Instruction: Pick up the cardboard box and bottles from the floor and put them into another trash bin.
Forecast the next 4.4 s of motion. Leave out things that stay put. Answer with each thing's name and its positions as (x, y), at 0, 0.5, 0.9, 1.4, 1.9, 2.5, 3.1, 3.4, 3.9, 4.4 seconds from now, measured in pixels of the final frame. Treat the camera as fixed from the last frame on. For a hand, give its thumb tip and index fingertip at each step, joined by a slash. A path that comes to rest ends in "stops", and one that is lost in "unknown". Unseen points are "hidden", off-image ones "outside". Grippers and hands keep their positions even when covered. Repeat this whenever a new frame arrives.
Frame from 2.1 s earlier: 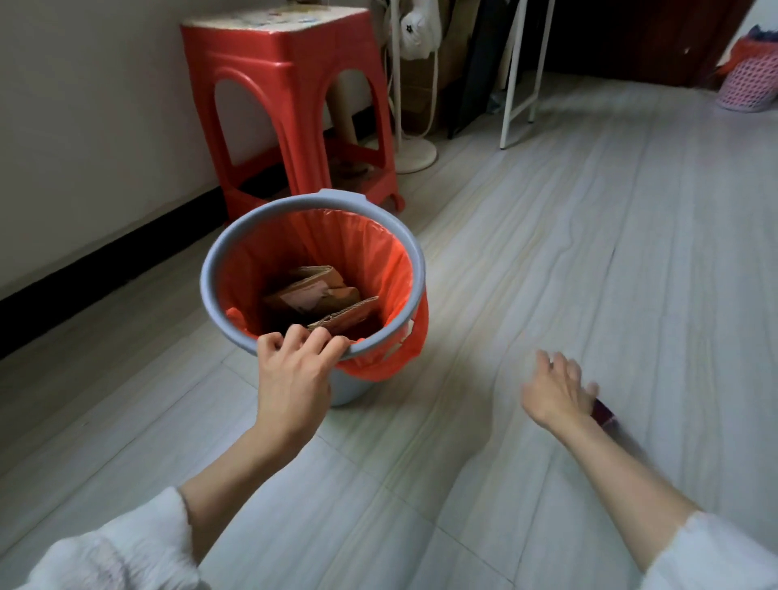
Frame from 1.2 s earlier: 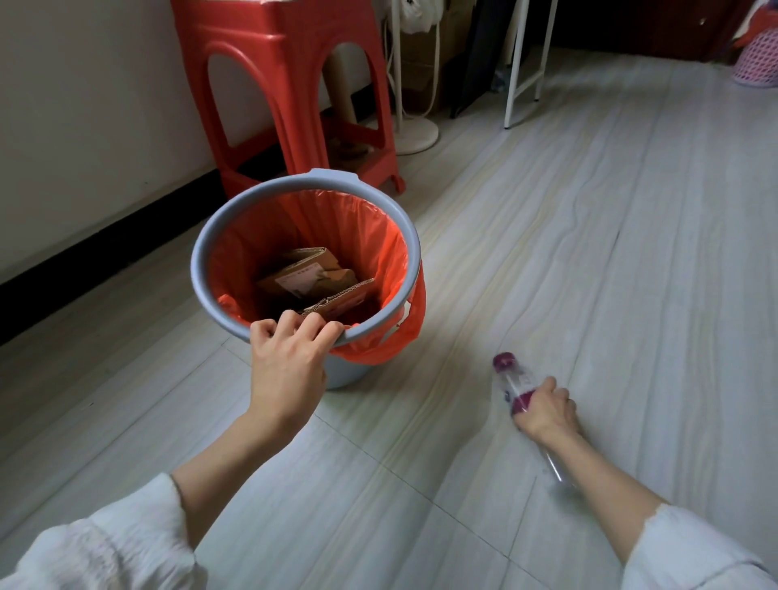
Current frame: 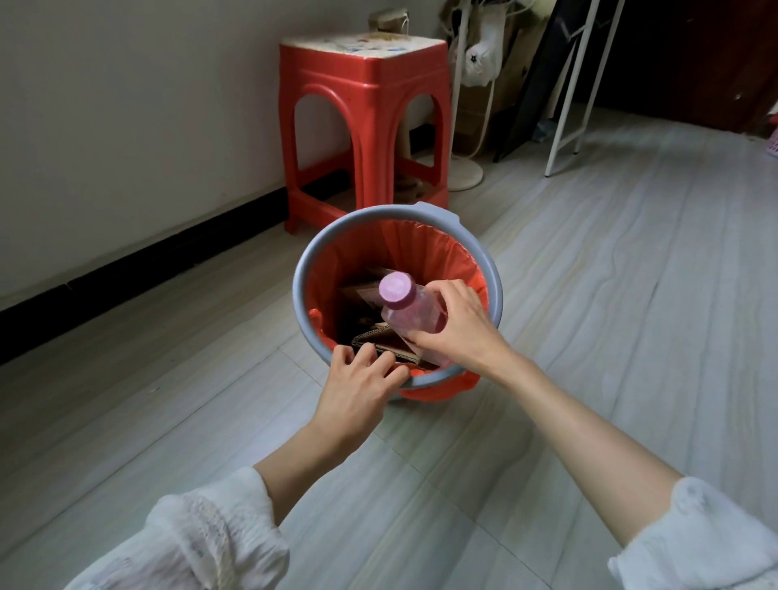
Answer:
gray trash bin with red liner: (397, 299) (401, 301) (304, 316) outside outside outside (1, 377) outside (5, 375) outside
clear plastic bottle with purple cap: (417, 319) (433, 345) outside stops
plastic bottle with red cap and label: hidden hidden outside outside (220, 483) (214, 281) (97, 352) (88, 338) (10, 392) (80, 308)
left hand: (372, 383)/(393, 382) (376, 382)/(392, 384) (271, 369)/(293, 364) outside/(7, 437) outside/(12, 438) (10, 487)/(42, 452) (10, 488)/(45, 469) (9, 489)/(44, 476) (11, 480)/(52, 468) (1, 482)/(38, 472)
right hand: (408, 332)/(423, 293) (433, 344)/(423, 348) (352, 328)/(346, 328) outside/(162, 577) (237, 512)/(240, 461) (148, 308)/(180, 290) outside/(33, 334) outside/(2, 321) outside outside

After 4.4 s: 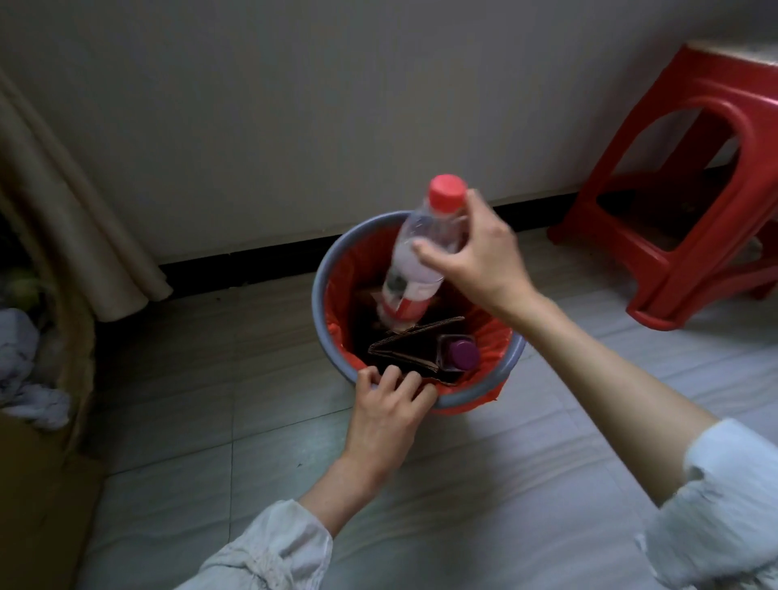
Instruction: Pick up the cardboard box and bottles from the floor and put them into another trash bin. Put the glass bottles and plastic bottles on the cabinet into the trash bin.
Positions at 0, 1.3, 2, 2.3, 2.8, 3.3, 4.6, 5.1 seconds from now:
gray trash bin with red liner: (417, 311) (440, 323) (417, 305) (403, 298) (366, 274) (347, 220) (340, 195) (340, 195)
plastic bottle with red cap and label: (417, 259) (442, 265) (401, 307) (339, 245) stops
left hand: (410, 394)/(425, 398) (422, 409)/(434, 413) (395, 383)/(411, 386) (384, 370)/(401, 367) (349, 317)/(366, 314) (336, 311)/(349, 262) unknown
right hand: (412, 243)/(436, 212) (423, 252)/(454, 224) (389, 306)/(397, 280) (407, 281)/(413, 255) (401, 309)/(398, 306) (394, 261)/(387, 242) unknown

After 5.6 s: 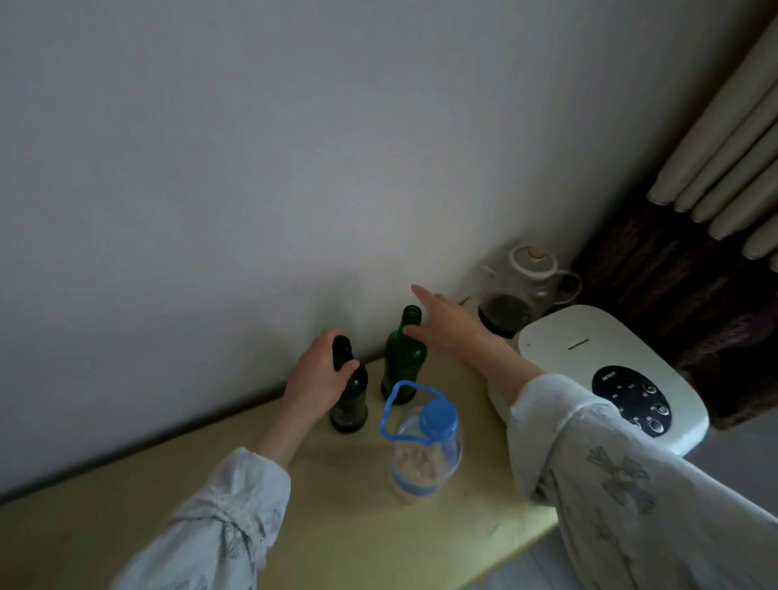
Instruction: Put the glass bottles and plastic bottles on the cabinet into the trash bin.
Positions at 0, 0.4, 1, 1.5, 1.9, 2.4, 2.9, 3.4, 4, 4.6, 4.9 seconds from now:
dark green glass bottle: (348, 389) (346, 374) outside outside outside outside outside outside outside outside outside
green glass bottle with white lettering: (404, 356) (422, 355) outside outside outside outside outside outside outside outside outside
left hand: (355, 358)/(343, 336) (341, 336)/(327, 320) outside outside outside outside outside outside outside outside outside
right hand: (404, 327)/(413, 286) (436, 318)/(446, 305) unknown

